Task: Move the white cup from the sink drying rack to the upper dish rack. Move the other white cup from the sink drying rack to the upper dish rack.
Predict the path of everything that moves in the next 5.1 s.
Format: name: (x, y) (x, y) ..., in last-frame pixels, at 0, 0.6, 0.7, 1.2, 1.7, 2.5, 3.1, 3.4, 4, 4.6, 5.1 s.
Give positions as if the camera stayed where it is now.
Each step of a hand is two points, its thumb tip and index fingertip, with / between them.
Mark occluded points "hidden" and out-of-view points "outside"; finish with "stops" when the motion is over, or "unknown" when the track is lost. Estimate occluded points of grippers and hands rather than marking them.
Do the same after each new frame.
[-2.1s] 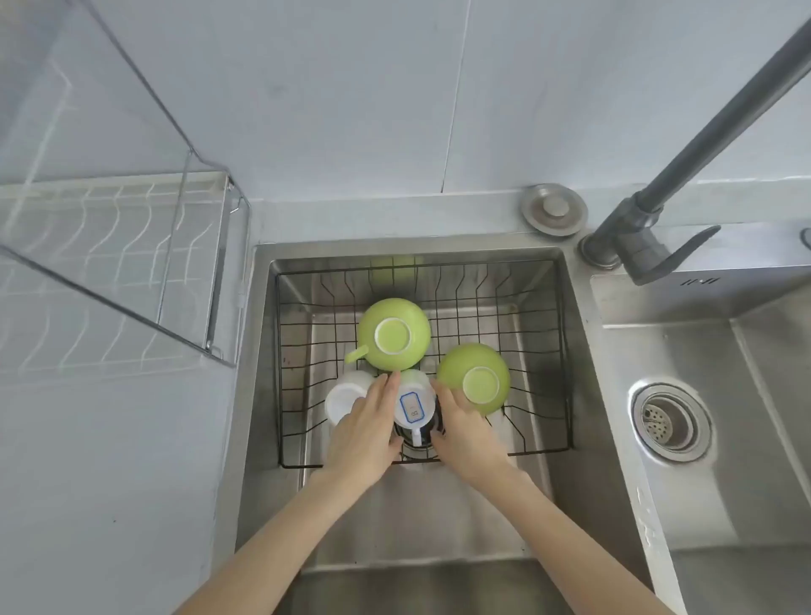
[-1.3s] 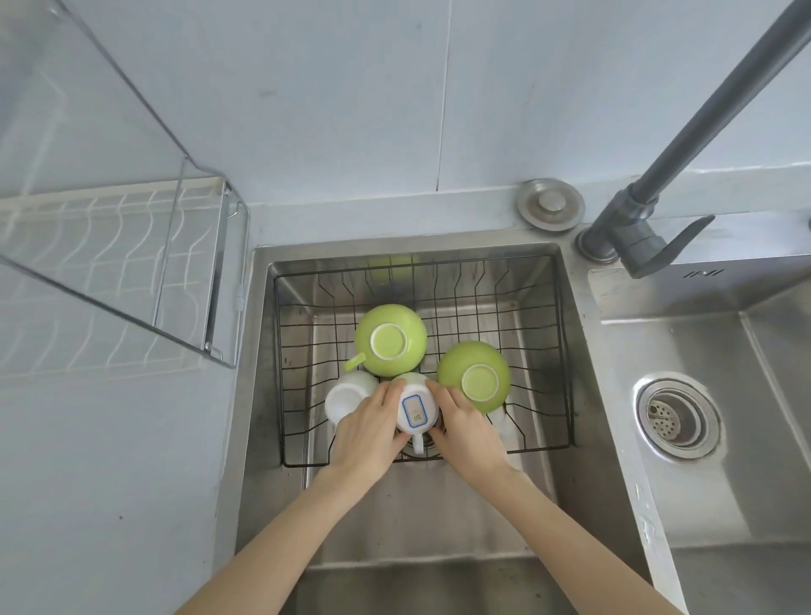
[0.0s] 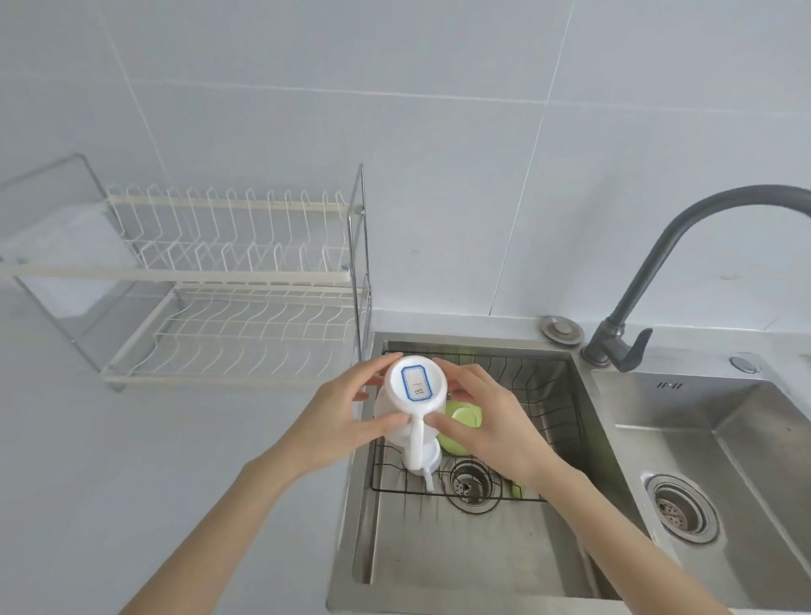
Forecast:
white cup with blue-edged label: (416, 397) (266, 320) (245, 289) (243, 173) (299, 221) (300, 237) (304, 243) stops
left hand: (407, 418)/(404, 354) (239, 324)/(257, 265) (217, 294)/(235, 235) (235, 170)/(238, 123) (291, 219)/(294, 192) (289, 234)/(295, 203) (310, 190)/(309, 121) (375, 225)/(376, 150) (434, 331)/(431, 269) (421, 447)/(423, 395) (420, 464)/(421, 420)
right hand: (420, 415)/(417, 359) (272, 327)/(290, 268) (253, 298)/(275, 240) (252, 171)/(258, 128) (303, 221)/(315, 202) (305, 229)/(316, 204) (341, 205)/(339, 136) (404, 237)/(407, 164) (462, 338)/(461, 275) (470, 437)/(457, 391) (448, 462)/(433, 426)

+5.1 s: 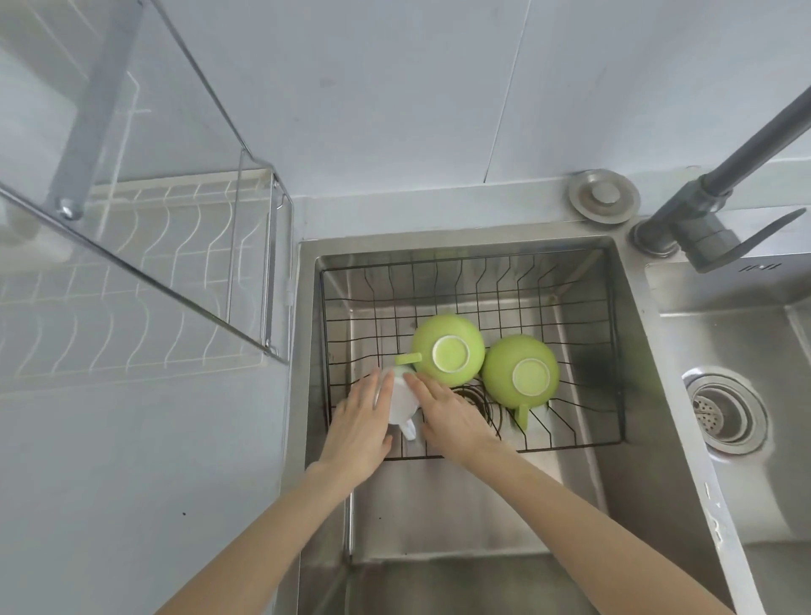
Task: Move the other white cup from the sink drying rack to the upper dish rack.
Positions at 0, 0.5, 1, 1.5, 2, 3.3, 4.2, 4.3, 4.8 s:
plain white cup: (399, 396) (398, 399) (405, 410) (378, 462) (118, 584) outside outside outside outside
left hand: (391, 426)/(389, 364) (395, 412)/(394, 362) (400, 435)/(405, 376) (356, 560)/(349, 434) outside outside outside outside outside
right hand: (429, 417)/(407, 367) (413, 414)/(403, 365) (411, 440)/(411, 374) (371, 548)/(371, 435) outside/(36, 547) outside outside outside outside

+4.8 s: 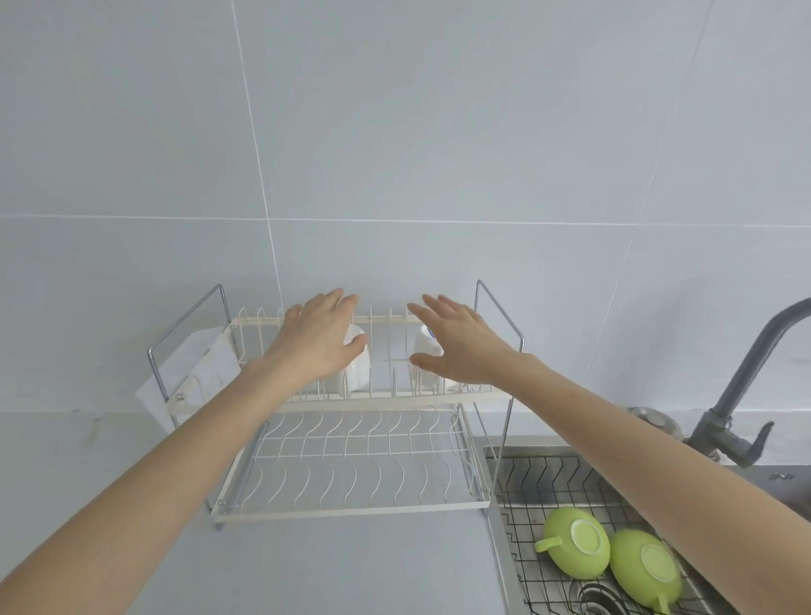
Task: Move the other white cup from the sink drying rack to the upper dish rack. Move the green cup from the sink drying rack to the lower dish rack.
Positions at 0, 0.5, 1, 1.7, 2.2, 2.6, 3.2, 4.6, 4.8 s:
round green cup: (646, 568) (646, 568) (646, 568) (646, 568) (645, 560) (629, 568) (626, 573) (646, 506) (614, 513)
left hand: (365, 327)/(355, 288) (524, 340)/(504, 282) (638, 382)/(617, 324) (677, 494)/(643, 442) (666, 547)/(627, 507) (655, 564)/(620, 554) (652, 567)/(607, 545) (674, 558)/(613, 482) (639, 571)/(576, 487)
right hand: (411, 351)/(408, 296) (561, 371)/(564, 303) (666, 414)/(658, 351) (697, 501)/(682, 446) (683, 558)/(669, 511) (663, 563)/(657, 532) (657, 557)/(654, 533) (685, 526)/(677, 457) (652, 538)/(646, 462)

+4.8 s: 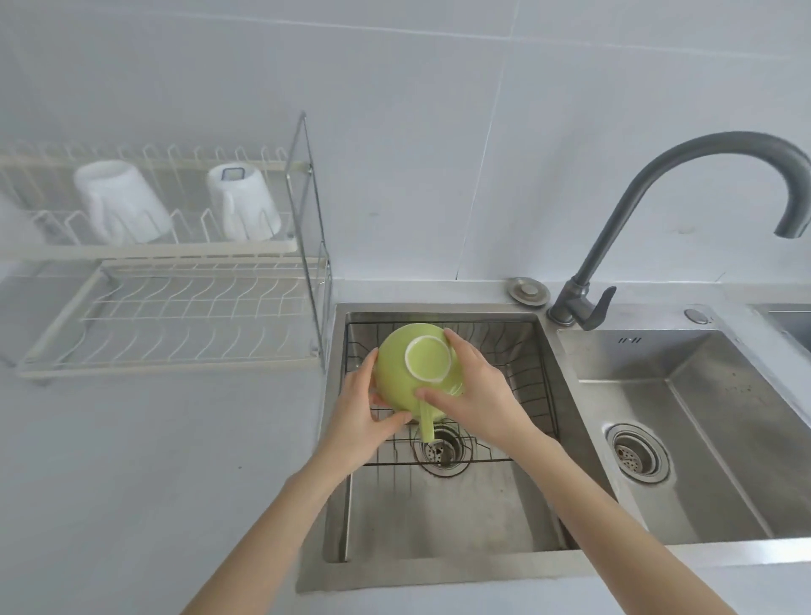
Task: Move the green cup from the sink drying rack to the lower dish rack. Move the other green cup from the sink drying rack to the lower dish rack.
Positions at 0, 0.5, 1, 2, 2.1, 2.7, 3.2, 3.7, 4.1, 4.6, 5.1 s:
round green cup: (418, 368) (292, 378) (247, 343) (272, 319) (272, 319) (268, 319) stops
left hand: (412, 414)/(378, 344) (279, 420)/(245, 356) (230, 381)/(208, 321) (256, 338)/(238, 301) (256, 338)/(238, 297) (250, 338)/(235, 294) (230, 367)/(225, 315) (294, 412)/(296, 359) (386, 411)/(382, 363) (428, 392)/(418, 354) (433, 385)/(416, 361)
right hand: (414, 386)/(442, 319) (263, 399)/(300, 326) (217, 358)/(257, 297) (250, 319)/(283, 283) (250, 319)/(285, 284) (249, 315)/(285, 281) (256, 361)/(283, 314) (338, 417)/(355, 367) (416, 416)/(427, 369) (449, 397)/(454, 360) (443, 408)/(452, 394)

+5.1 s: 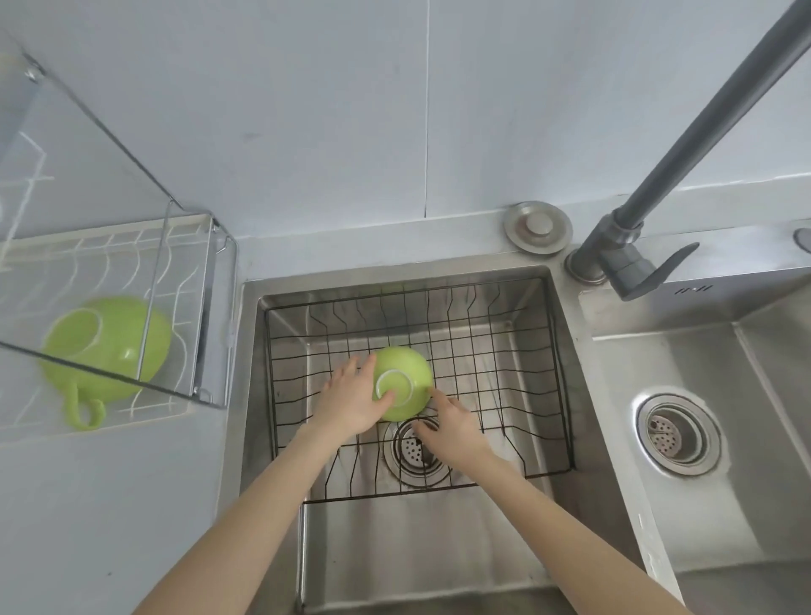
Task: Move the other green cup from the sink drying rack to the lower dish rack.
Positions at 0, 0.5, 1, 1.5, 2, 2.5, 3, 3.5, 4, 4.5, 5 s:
round green cup: (400, 383) (400, 382) (392, 410) (343, 465) (159, 542) outside outside outside outside outside outside
left hand: (395, 388)/(373, 347) (402, 381)/(375, 349) (386, 403)/(365, 379) (310, 526)/(305, 449) outside/(96, 513) outside outside outside outside outside outside
right hand: (410, 420)/(426, 386) (406, 397)/(432, 382) (405, 408)/(423, 377) (352, 443)/(370, 401) (96, 581)/(190, 466) outside outside outside outside outside (40, 375)/(77, 301)

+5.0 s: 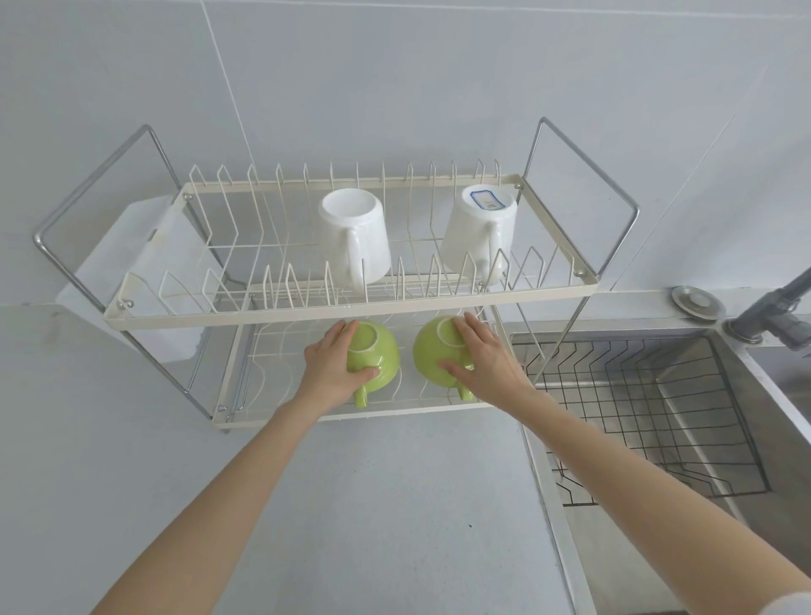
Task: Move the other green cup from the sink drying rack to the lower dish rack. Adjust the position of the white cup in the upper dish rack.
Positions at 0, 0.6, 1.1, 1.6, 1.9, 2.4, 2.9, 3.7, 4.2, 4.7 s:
plain white cup: (354, 237) (354, 237) (354, 237) (354, 237) (354, 237) (354, 237) (364, 242) (416, 239) stops
round green cup: (367, 355) (387, 357) (384, 359) (376, 362) stops
left hand: (379, 368)/(356, 317) (393, 369)/(373, 319) (396, 375)/(375, 324) (405, 405)/(388, 340) (422, 389)/(408, 324) (404, 228)/(389, 179) (379, 216)/(364, 174) (438, 222)/(420, 180) (440, 224)/(424, 181) (436, 227)/(413, 186)
right hand: (440, 358)/(455, 313) (448, 363)/(461, 317) (447, 364)/(461, 310) (455, 414)/(463, 343) (473, 420)/(476, 338) (511, 249)/(505, 186) (478, 220)/(475, 176) (472, 220)/(470, 180) stops

